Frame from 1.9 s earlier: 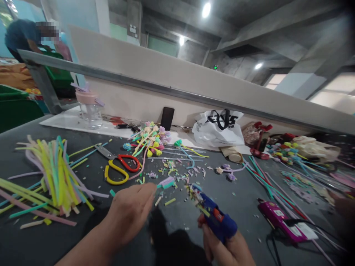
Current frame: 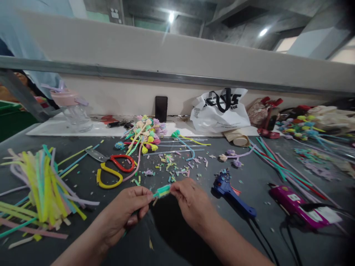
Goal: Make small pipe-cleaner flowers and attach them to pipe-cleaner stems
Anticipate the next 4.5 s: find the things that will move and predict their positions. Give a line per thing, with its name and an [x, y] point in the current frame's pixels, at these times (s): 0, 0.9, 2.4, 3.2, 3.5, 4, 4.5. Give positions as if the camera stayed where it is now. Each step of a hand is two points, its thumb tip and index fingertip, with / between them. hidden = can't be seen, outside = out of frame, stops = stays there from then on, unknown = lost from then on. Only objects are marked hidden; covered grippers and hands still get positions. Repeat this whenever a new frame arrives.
left hand: [155, 194]/[151, 203] [154, 199]/[151, 204] [157, 199]/[153, 205] [156, 205]/[154, 199] [158, 204]/[157, 203] [156, 203]/[160, 203] [157, 202]/[159, 201]
right hand: [176, 189]/[172, 196] [173, 197]/[164, 196] [167, 196]/[168, 196] [166, 199]/[166, 194] [164, 201]/[165, 197] [164, 198]/[168, 198] [165, 199]/[167, 195]

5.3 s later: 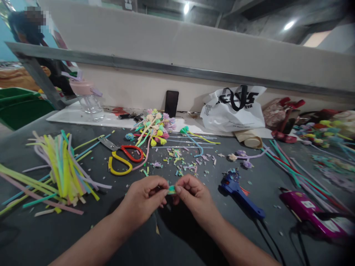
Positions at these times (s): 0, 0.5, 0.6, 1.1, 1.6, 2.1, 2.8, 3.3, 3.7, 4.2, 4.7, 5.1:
teal pipe-cleaner stem with flower head: [170, 190] [171, 189] [170, 190] [170, 191] [171, 191] [170, 191] [179, 180] [184, 180] [180, 180] [177, 186] [170, 188] [142, 150]
left hand: [167, 192]/[169, 193] [167, 195]/[166, 187] [167, 194]/[167, 190] [166, 193]/[168, 194] [169, 192]/[167, 193] [167, 192]/[169, 196] [151, 157]/[150, 157] [183, 184]/[186, 182] [176, 181]/[176, 189] [178, 190]/[175, 198] [165, 191]/[166, 194] [133, 159]/[135, 163]
right hand: [175, 186]/[177, 190] [181, 192]/[178, 192] [180, 193]/[177, 190] [177, 192]/[175, 194] [179, 195]/[176, 189] [175, 188]/[176, 189] [189, 176]/[189, 178] [196, 184]/[192, 183] [191, 183]/[187, 186] [187, 188]/[183, 190] [174, 186]/[174, 188] [159, 149]/[158, 146]

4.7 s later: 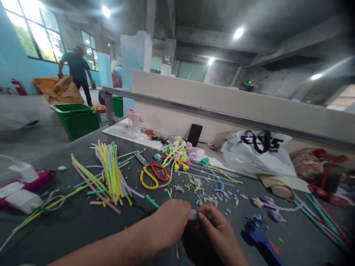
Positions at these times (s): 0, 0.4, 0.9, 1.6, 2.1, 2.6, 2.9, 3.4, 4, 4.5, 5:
teal pipe-cleaner stem with flower head: [192, 214] [174, 172] [146, 167] [185, 172] [209, 196] [204, 195] [204, 195] [204, 197] [190, 166] [191, 170] [190, 171]
scissors with red and yellow handles: [149, 169] [149, 169] [168, 174] [209, 183] [221, 190] [217, 190] [214, 192] [215, 196] [206, 190] [200, 195] [199, 196]
left hand: [188, 215]/[187, 220] [165, 178]/[165, 182] [147, 162]/[150, 159] [186, 174]/[186, 184] [208, 195]/[207, 209] [204, 193]/[199, 206] [206, 200]/[199, 209] [204, 197]/[202, 213] [191, 172]/[189, 182] [193, 176]/[191, 184] [191, 177]/[189, 185]
right hand: [197, 213]/[196, 216] [187, 175]/[184, 172] unknown

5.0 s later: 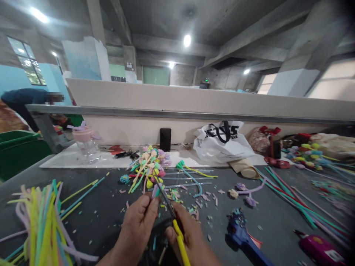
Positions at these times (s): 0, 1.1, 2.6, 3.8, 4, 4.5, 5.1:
teal pipe-cleaner stem with flower head: [156, 191] [155, 191] [159, 197] [175, 223] [163, 202] [152, 189] [154, 195]
scissors with red and yellow handles: [174, 216] [174, 217] [186, 208] [195, 214] [192, 210] [177, 216] [174, 217]
left hand: [156, 200]/[158, 211] [156, 201]/[154, 214] [162, 202]/[161, 217] [176, 223]/[173, 244] [166, 205]/[166, 221] [157, 194]/[156, 208] [162, 199]/[159, 213]
right hand: [168, 232]/[168, 205] [170, 229]/[166, 218] [176, 221]/[174, 203] [178, 228]/[179, 200] [178, 216]/[180, 197] [173, 225]/[170, 201] [170, 227]/[167, 203]

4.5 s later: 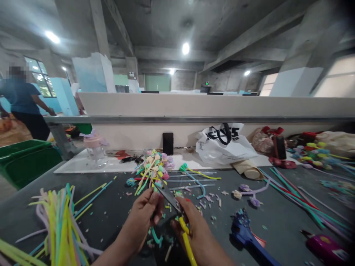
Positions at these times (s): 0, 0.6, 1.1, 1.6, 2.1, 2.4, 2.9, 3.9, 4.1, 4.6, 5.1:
teal pipe-cleaner stem with flower head: [156, 188] [158, 194] [159, 194] [158, 192] [158, 195] [159, 198] [159, 198] [163, 194] [161, 192] [154, 190] [158, 193]
left hand: [161, 192]/[160, 205] [166, 197]/[163, 210] [167, 199]/[165, 208] [162, 195]/[163, 205] [157, 200]/[158, 212] [161, 202]/[159, 215] [161, 202]/[160, 214] [166, 197]/[165, 198] [166, 198]/[164, 197] [158, 191]/[161, 188] [163, 198]/[165, 204]
right hand: [177, 223]/[173, 200] [175, 225]/[171, 203] [174, 225]/[170, 211] [176, 218]/[173, 203] [175, 229]/[171, 207] [174, 228]/[171, 206] [174, 231]/[171, 215] [180, 216]/[177, 202] [180, 221]/[176, 200] [181, 226]/[175, 201] [181, 230]/[175, 200]

